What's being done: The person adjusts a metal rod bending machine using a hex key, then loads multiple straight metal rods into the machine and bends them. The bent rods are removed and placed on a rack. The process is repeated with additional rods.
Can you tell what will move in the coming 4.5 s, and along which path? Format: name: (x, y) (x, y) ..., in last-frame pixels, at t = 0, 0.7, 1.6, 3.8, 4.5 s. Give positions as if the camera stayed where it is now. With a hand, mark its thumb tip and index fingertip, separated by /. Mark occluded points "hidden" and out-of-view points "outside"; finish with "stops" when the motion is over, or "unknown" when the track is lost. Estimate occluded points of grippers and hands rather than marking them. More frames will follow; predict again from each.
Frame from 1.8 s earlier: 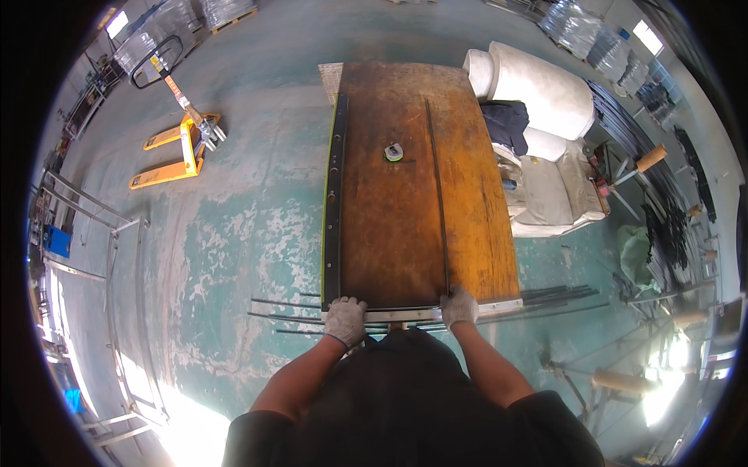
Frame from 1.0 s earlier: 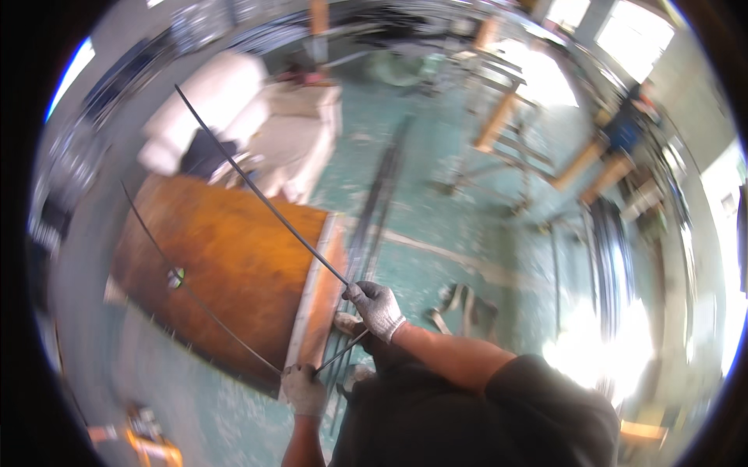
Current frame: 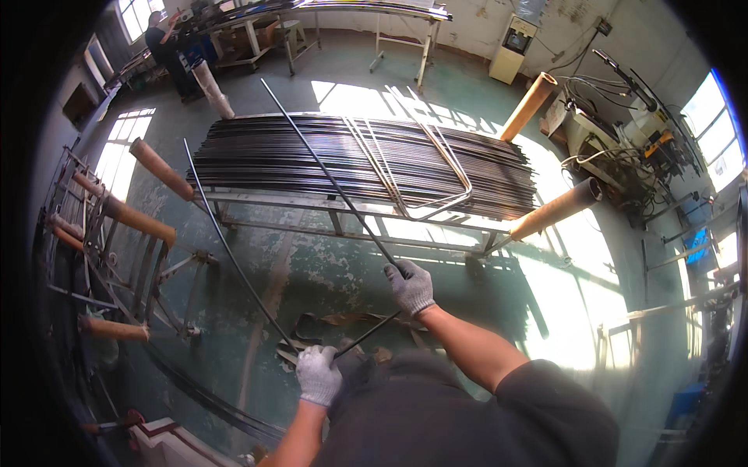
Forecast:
single U-shaped bent metal rod: (368, 334) (435, 215) (436, 210) hidden hidden
bunch of U-shaped bent metal rods: (441, 207) (441, 207) (452, 200) (708, 229) (713, 236)
left hand: (331, 361)/(333, 354) (398, 226)/(402, 222) (423, 202)/(415, 200) (655, 236)/(654, 233) (662, 223)/(661, 223)
right hand: (388, 267)/(391, 269) (461, 179)/(465, 185) (448, 199)/(446, 202) (700, 235)/(699, 237) (710, 245)/(710, 247)

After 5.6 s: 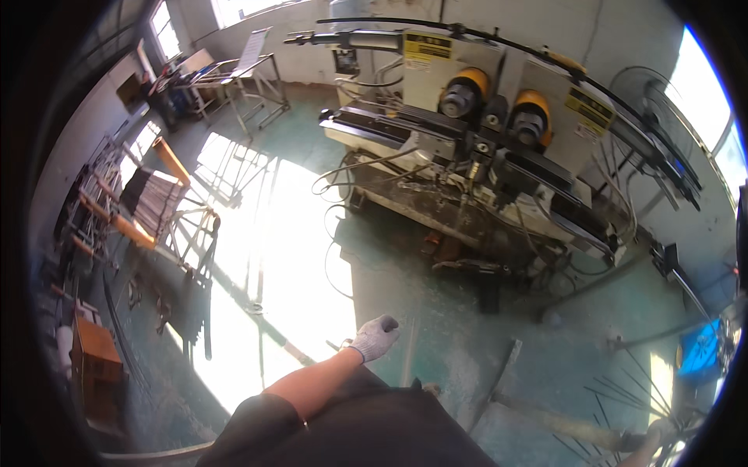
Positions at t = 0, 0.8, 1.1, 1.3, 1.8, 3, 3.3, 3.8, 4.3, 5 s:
bunch of U-shaped bent metal rods: (649, 414) hidden hidden hidden hidden hidden hidden hidden hidden (650, 398)
bunch of long dark metal rods: hidden hidden hidden hidden hidden (163, 199) (162, 197) (155, 194) (162, 196) (198, 190)
left hand: (396, 332)/(392, 325) (225, 288)/(229, 290) (182, 254)/(182, 254) (147, 236)/(146, 236) (113, 215)/(111, 217) (117, 220)/(112, 223) (116, 215)/(113, 219) (117, 209)/(114, 214) (163, 198)/(167, 202) (171, 170)/(175, 172)
right hand: (666, 409)/(670, 409) (395, 318)/(399, 322) (346, 253)/(352, 254) (245, 205)/(253, 205) (182, 212)/(190, 208) (175, 212)/(180, 208) (174, 208)/(180, 205) (170, 201)/(179, 203) (180, 220)/(185, 218) (271, 217)/(272, 219)

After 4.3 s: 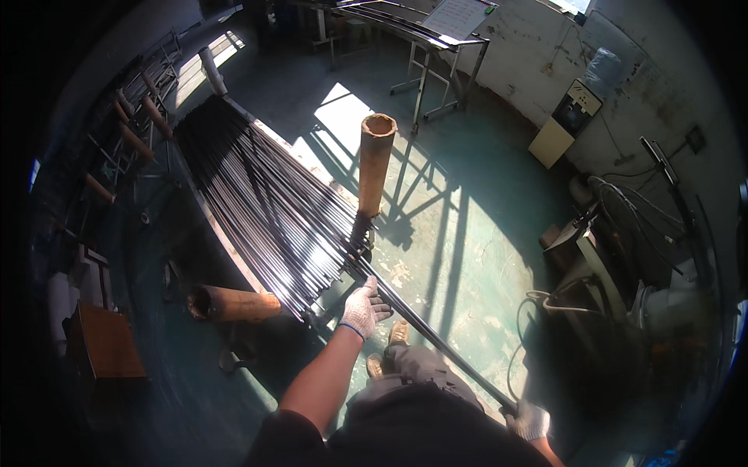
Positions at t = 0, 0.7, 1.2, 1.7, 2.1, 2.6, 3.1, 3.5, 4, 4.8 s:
bunch of long dark metal rods: (372, 278) (570, 390) (650, 358) (676, 355) (681, 366) (674, 372) (676, 371) (676, 370) (678, 373) (682, 353)
left hand: (369, 280)/(372, 286) (495, 299)/(501, 306) (646, 293)/(647, 286) (673, 272)/(673, 266) (662, 301)/(663, 295) (666, 314)/(664, 312) (660, 304)/(659, 303) (657, 306)/(659, 296) (670, 332)/(670, 326) (643, 250)/(639, 240)
right hand: (501, 409)/(516, 411) (613, 425)/(614, 429) (647, 418)/(651, 412) (675, 392)/(674, 390) (686, 384)/(686, 381) (675, 374)/(674, 371) (681, 375)/(679, 372) (683, 378)/(676, 373) (674, 386)/(670, 387) (588, 427)/(587, 428)

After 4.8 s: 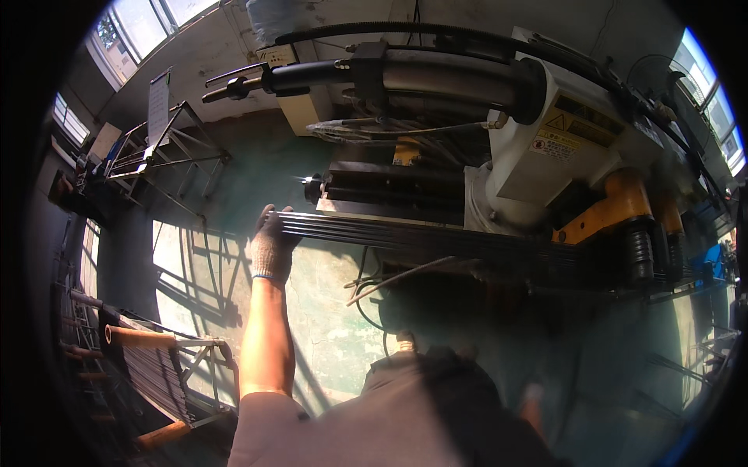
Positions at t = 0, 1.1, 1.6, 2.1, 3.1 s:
bunch of long dark metal rods: (584, 257) (603, 303) (612, 278) (639, 264) (655, 267)
left hand: (281, 220)/(279, 207) (441, 309)/(439, 301) (440, 290)/(437, 287) (412, 249)/(431, 247) (643, 93)/(618, 60)
right hand: (524, 382)/(526, 382) (553, 327)/(551, 323) (569, 328)/(567, 330) (651, 275)/(642, 268) (647, 246)/(643, 244)

